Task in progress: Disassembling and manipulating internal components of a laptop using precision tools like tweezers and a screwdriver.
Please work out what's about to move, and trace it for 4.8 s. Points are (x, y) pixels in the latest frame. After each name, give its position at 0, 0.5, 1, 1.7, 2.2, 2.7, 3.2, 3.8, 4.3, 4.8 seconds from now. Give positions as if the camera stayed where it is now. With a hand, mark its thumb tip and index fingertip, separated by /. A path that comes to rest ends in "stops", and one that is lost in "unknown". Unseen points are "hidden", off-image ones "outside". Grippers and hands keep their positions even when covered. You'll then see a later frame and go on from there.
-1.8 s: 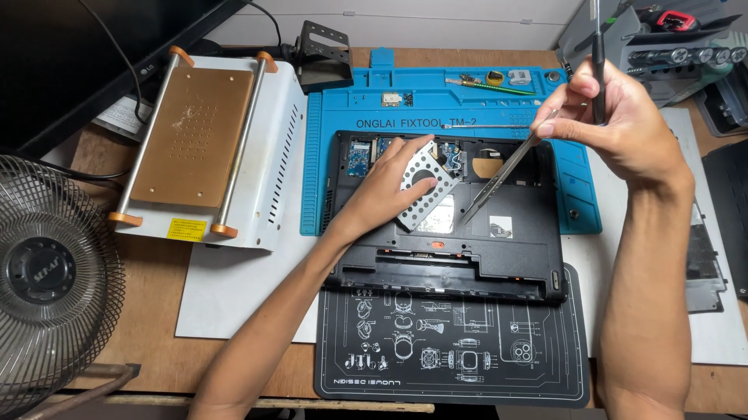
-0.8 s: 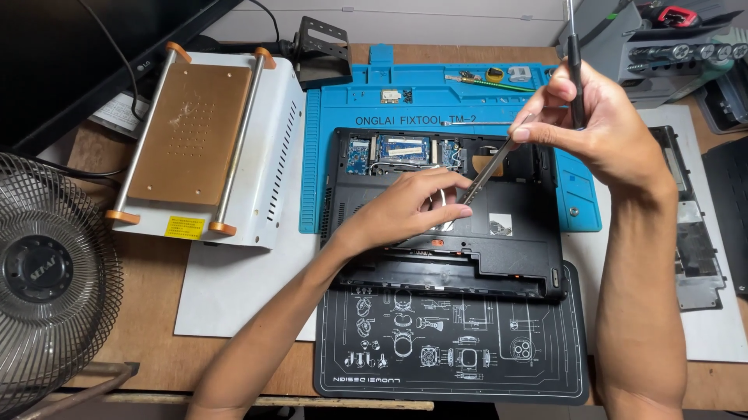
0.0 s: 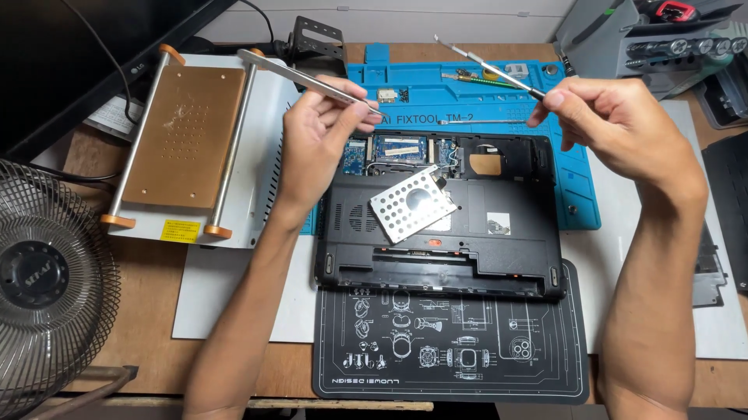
metal tweezers: (313, 83) (326, 89) (332, 94) (335, 92) (335, 92) (336, 91) (336, 91) (336, 92) (340, 94) (343, 96)
black screwdriver with blue cap: (533, 93) (514, 114) (513, 116) (510, 118) (508, 120) (508, 121) (508, 122) (499, 127) (493, 130) (492, 133)
left hand: (364, 105)/(365, 96) (364, 110)/(366, 102) (363, 108)/(365, 101) (365, 107)/(366, 101) (366, 108)/(367, 102) (368, 108)/(367, 100) (367, 108)/(368, 101) (368, 109)/(368, 102) (371, 111)/(371, 105) (375, 115)/(376, 108)
right hand: (549, 95)/(536, 130) (522, 122)/(524, 131) (520, 128)/(525, 125) (516, 130)/(524, 123) (515, 132)/(521, 125) (514, 135)/(522, 127) (514, 134)/(524, 128) (508, 141)/(516, 131) (503, 142)/(509, 131) (502, 145)/(508, 135)

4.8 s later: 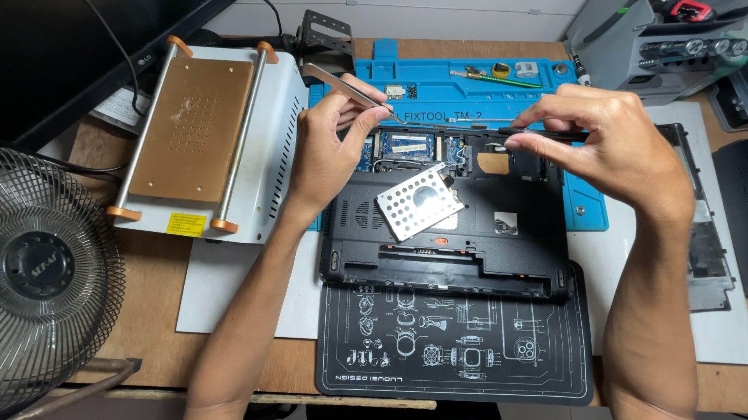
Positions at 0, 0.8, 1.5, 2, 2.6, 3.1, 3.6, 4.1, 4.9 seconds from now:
metal tweezers: (353, 91) (354, 92) (353, 91) (354, 92) (360, 95) (360, 95) (360, 97) (370, 102) (418, 61)
black screwdriver with blue cap: (503, 132) (547, 112) (601, 96) (547, 149) (542, 153) (541, 152) (541, 155) (542, 157) (542, 161)
left hand: (385, 111)/(386, 104) (385, 110)/(385, 104) (384, 109)/(384, 104) (384, 109)/(386, 104) (391, 112)/(390, 107) (390, 113)/(389, 107) (390, 113)/(389, 107) (397, 119)/(395, 114) (432, 73)/(432, 71)
right hand: (512, 144)/(519, 134) (559, 122)/(548, 113) (602, 76)/(604, 81) (555, 144)/(551, 140) (550, 152)/(544, 149) (549, 151)/(544, 154) (550, 153)/(542, 156) (548, 156)/(538, 158) (549, 157)/(538, 164)

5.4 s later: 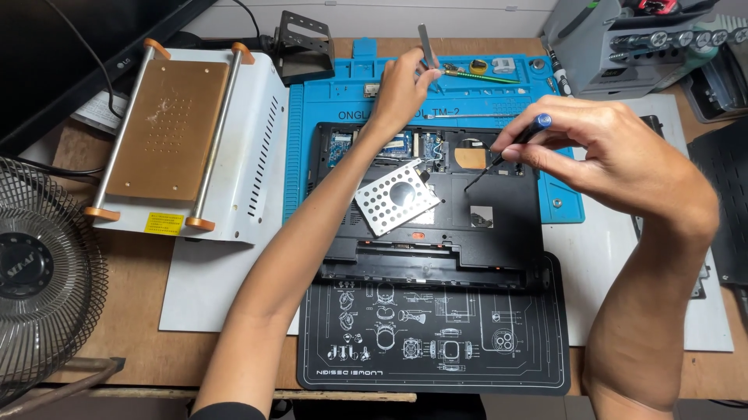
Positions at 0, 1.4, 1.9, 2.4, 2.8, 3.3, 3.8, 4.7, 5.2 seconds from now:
metal tweezers: (429, 56) (366, 122) (358, 128) (358, 127) (359, 127) (367, 133) (374, 138) (371, 123) (361, 124)
black screwdriver with blue cap: (506, 153) (419, 163) (393, 164) (395, 165) (399, 164) (448, 134) (456, 126) (452, 159) (402, 152)
left hand: (441, 69)/(441, 65) (372, 159)/(370, 157) (360, 162)/(359, 162) (361, 159)/(358, 160) (362, 160)/(359, 159) (369, 168)/(363, 167) (373, 173)/(368, 170) (377, 159)/(375, 158) (366, 158)/(366, 157)
right hand: (512, 150)/(501, 155) (423, 169)/(423, 153) (397, 170)/(398, 157) (402, 169)/(401, 159) (407, 166)/(407, 158) (460, 126)/(454, 128) (464, 118)/(461, 118) (446, 150)/(458, 154) (411, 143)/(407, 143)

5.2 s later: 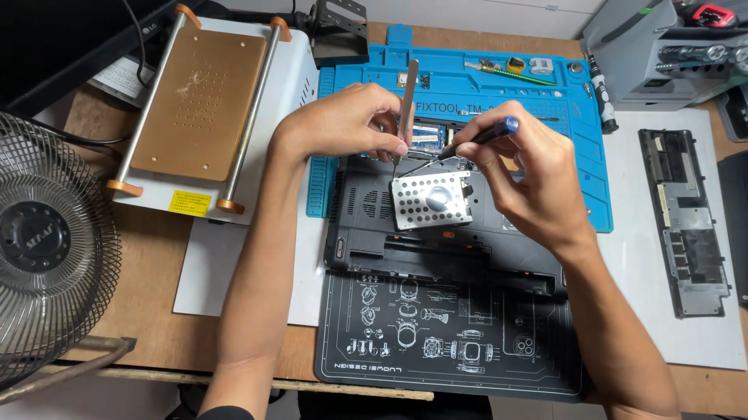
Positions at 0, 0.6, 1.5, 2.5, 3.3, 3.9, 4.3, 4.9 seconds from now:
metal tweezers: (406, 115) (400, 112) (391, 105) (379, 97) (381, 102) (378, 100) (382, 100) (380, 87)
black screwdriver with blue cap: (458, 149) (444, 146) (416, 146) (424, 143) (422, 140) (431, 140) (425, 143) (420, 137)
left hand: (407, 152)/(406, 150) (403, 150)/(402, 148) (395, 144)/(394, 140) (391, 135)/(388, 133) (392, 139)/(393, 139) (390, 137)/(392, 136) (393, 141)/(393, 137) (394, 126)/(397, 121)
right hand: (468, 141)/(465, 140) (443, 135)/(453, 128) (413, 129)/(445, 111) (411, 139)/(451, 105) (432, 132)/(449, 107) (430, 147)/(457, 105) (423, 150)/(448, 119) (426, 142)/(437, 100)

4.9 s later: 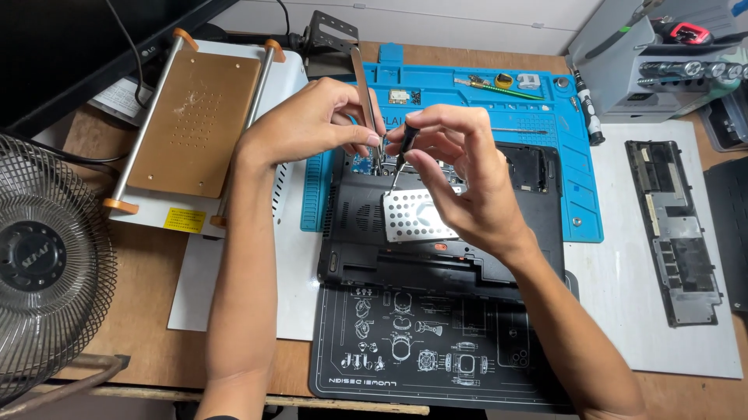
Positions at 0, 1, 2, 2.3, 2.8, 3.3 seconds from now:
metal tweezers: (367, 105) (354, 58) (356, 62) stops
black screwdriver with blue cap: (403, 154) (561, 68) (555, 67) (553, 68) (558, 67) (597, 58)
left hand: (382, 142)/(385, 137) (381, 81)/(378, 70) (382, 82)/(381, 72) (382, 81)/(380, 73) (385, 83)/(382, 77) (389, 84)/(386, 76)
right hand: (410, 158)/(418, 119) (627, 51)/(723, 25) (616, 49)/(711, 23) (611, 52)/(710, 24) (622, 52)/(720, 27) (678, 45)/(685, 31)

